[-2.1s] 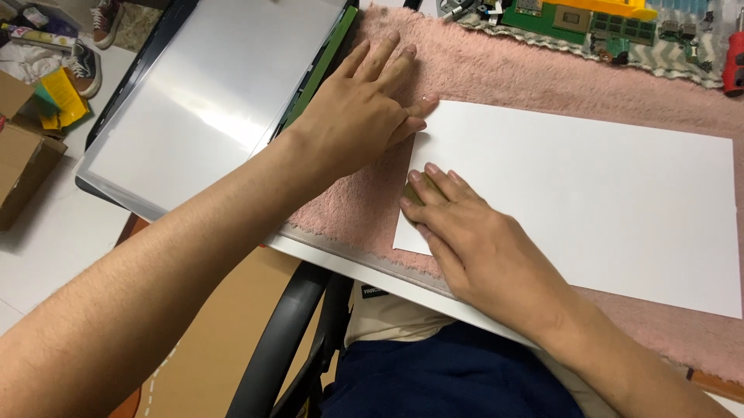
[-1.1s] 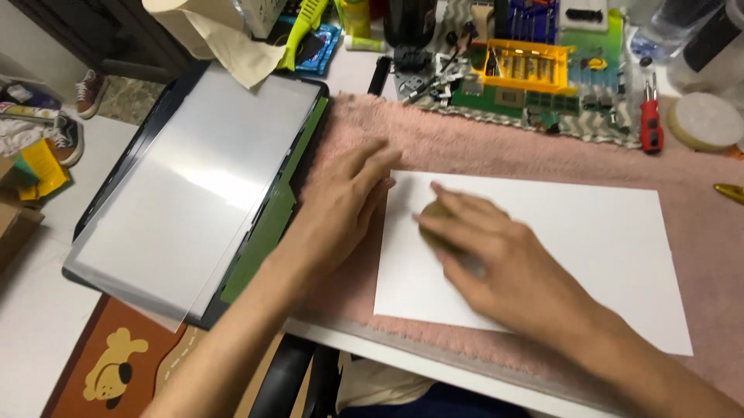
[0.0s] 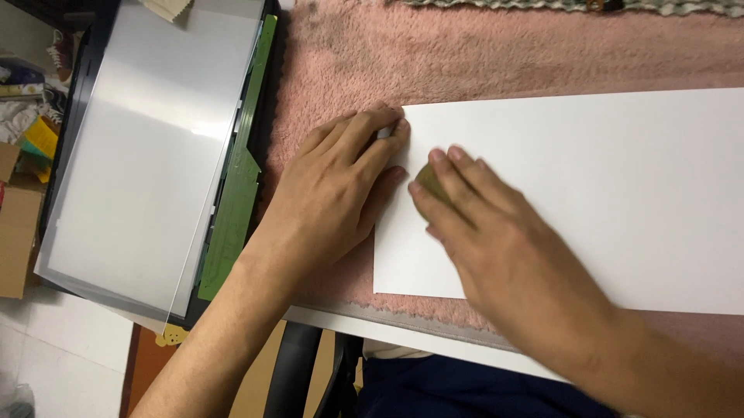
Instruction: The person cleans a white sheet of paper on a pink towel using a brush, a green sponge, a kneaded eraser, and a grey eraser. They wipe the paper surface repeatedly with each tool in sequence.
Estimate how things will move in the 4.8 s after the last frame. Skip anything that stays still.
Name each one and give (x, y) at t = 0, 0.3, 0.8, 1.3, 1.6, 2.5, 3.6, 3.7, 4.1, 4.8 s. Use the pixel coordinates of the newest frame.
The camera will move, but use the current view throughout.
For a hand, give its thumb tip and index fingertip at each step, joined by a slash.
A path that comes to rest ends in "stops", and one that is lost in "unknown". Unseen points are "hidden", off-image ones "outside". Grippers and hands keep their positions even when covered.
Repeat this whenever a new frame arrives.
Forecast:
round olive-green sponge pad: (439, 193) (445, 258) (505, 121) (499, 185) (502, 274) (548, 244) (619, 285) (642, 260) (669, 122) outside
left hand: (400, 168)/(404, 131) (400, 167)/(407, 129) (453, 178)/(473, 113) (441, 173)/(473, 121) (455, 179)/(475, 118) (499, 180)/(514, 125) (540, 194)/(559, 133) (536, 193)/(562, 128) (575, 200)/(599, 132) (597, 198)/(624, 147)
right hand: (467, 243)/(408, 191) (460, 300)/(417, 253) (493, 153)/(471, 108) (508, 231)/(465, 177) (516, 316)/(471, 268) (550, 291)/(516, 235) (625, 329)/(585, 272) (656, 307)/(619, 243) (656, 159)/(640, 112) outside

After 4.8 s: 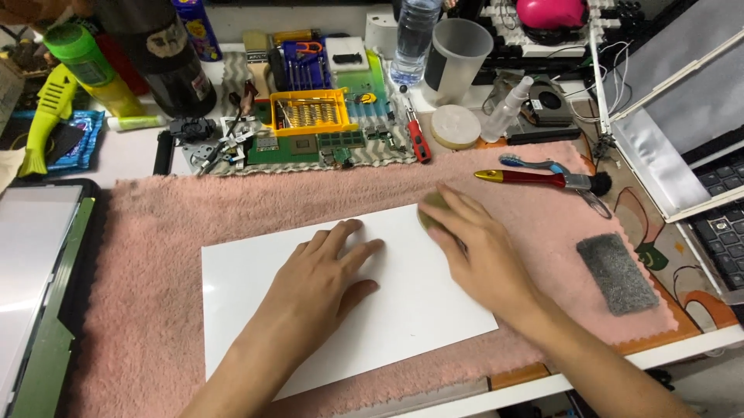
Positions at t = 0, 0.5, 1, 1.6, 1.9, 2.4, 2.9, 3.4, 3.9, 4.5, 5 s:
round olive-green sponge pad: (437, 216) (463, 315) (455, 253) (231, 370) (234, 367) (330, 335) (452, 313) (512, 287) (321, 300) (331, 294) (368, 267)
left hand: (375, 282)/(379, 245) (374, 282)/(377, 242) (361, 262)/(362, 204) (222, 324)/(220, 278) (224, 321)/(223, 275) (225, 320)/(231, 278) (223, 324)/(233, 283) (209, 324)/(220, 298) (233, 403)/(203, 276) (251, 390)/(202, 267) (251, 359)/(207, 238)
right hand: (434, 229)/(420, 201) (474, 350)/(440, 317) (460, 279)/(441, 238) (239, 415)/(203, 392) (240, 408)/(205, 392) (337, 373)/(306, 350) (469, 338)/(435, 318) (526, 297)/(505, 254) (335, 297)/(321, 246) (335, 322)/(301, 303) (368, 298)/(339, 259)

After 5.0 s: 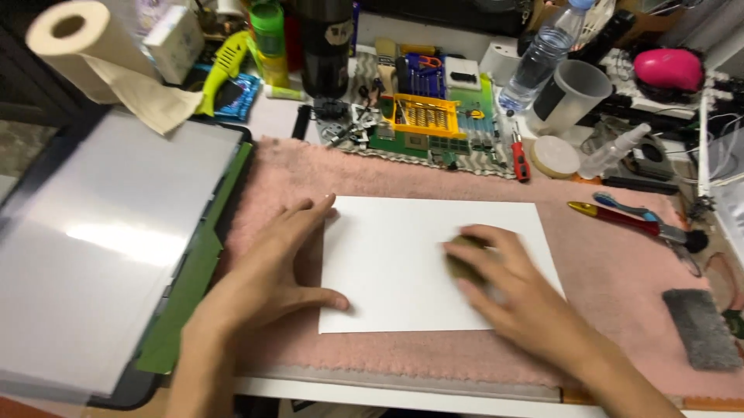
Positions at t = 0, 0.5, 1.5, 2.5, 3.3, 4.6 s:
round olive-green sponge pad: (468, 260) (405, 248) (398, 235) (404, 220) (576, 201) (585, 220)
left hand: (348, 313)/(330, 201) (349, 312)/(328, 199) (349, 287)/(324, 195) (341, 288)/(321, 258) (417, 266)/(423, 244) (518, 278)/(512, 234)
right hand: (461, 288)/(442, 247) (400, 272)/(380, 254) (398, 254)/(385, 239) (407, 237)/(389, 218) (617, 197)/(597, 175) (614, 202)/(597, 196)

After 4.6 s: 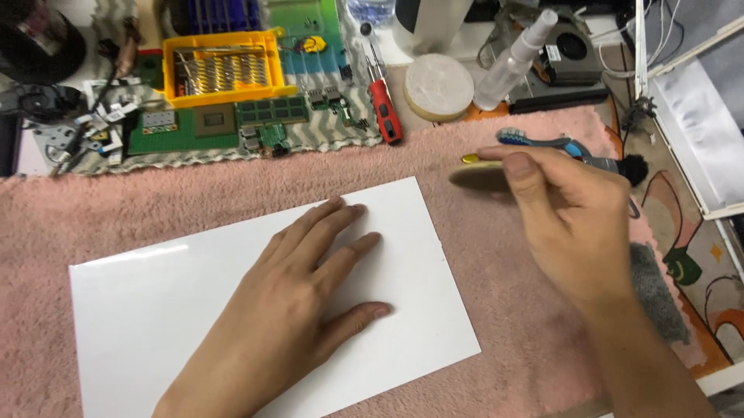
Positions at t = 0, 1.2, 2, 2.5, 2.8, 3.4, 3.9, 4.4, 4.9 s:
round olive-green sponge pad: (485, 178) (490, 207) stops
cream kneaded eraser wad: hidden hidden hidden hidden hidden outside (519, 191) (403, 307) (400, 316)
left hand: (389, 311)/(373, 244) (369, 310)/(359, 232) (352, 271)/(331, 268) unknown
right hand: (507, 164)/(487, 152) (477, 180)/(468, 169) (539, 65)/(524, 44) outside (443, 8)/(440, 8) outside (541, 189)/(507, 154) (431, 306)/(419, 274) (425, 320)/(419, 308)

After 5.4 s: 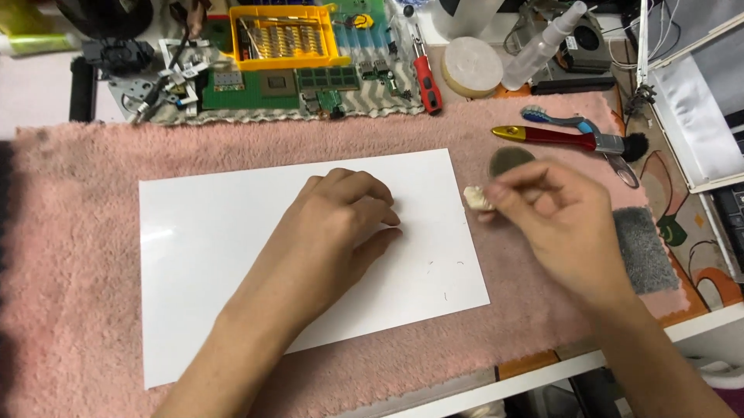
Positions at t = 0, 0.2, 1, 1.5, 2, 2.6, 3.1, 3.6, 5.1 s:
cream kneaded eraser wad: (478, 199) (474, 167) (451, 208) (437, 233) (423, 249) (424, 281) (444, 214) (455, 275) (443, 279)
left hand: (394, 235)/(391, 225) (402, 234)/(397, 222) (413, 225)/(403, 192) (415, 225)/(409, 187) (411, 223)/(408, 189) (410, 221)/(410, 187) (413, 221)/(435, 194) stops
right hand: (493, 201)/(490, 186) (484, 173)/(484, 139) (442, 154)/(425, 157) (460, 242)/(437, 244) (445, 242)/(426, 249) (457, 296)/(426, 290) (459, 220)/(443, 214) (491, 275)/(454, 273) (446, 289)/(444, 271)

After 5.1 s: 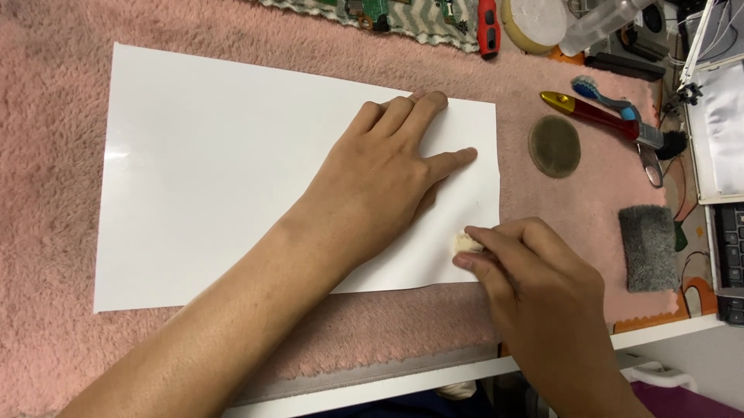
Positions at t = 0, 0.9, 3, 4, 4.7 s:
cream kneaded eraser wad: (466, 244) (484, 190) hidden hidden hidden
grey rectangular pad: (649, 248) (649, 248) (634, 223) (224, 125) (619, 187)
left hand: (440, 180)/(473, 153) (452, 179)/(475, 146) (110, 181)/(99, 203) (160, 214)/(129, 221) (134, 194)/(131, 198)
right hand: (468, 255)/(468, 235) (513, 216)/(487, 192) (620, 198)/(620, 208) (219, 98)/(213, 96) (617, 149)/(618, 161)

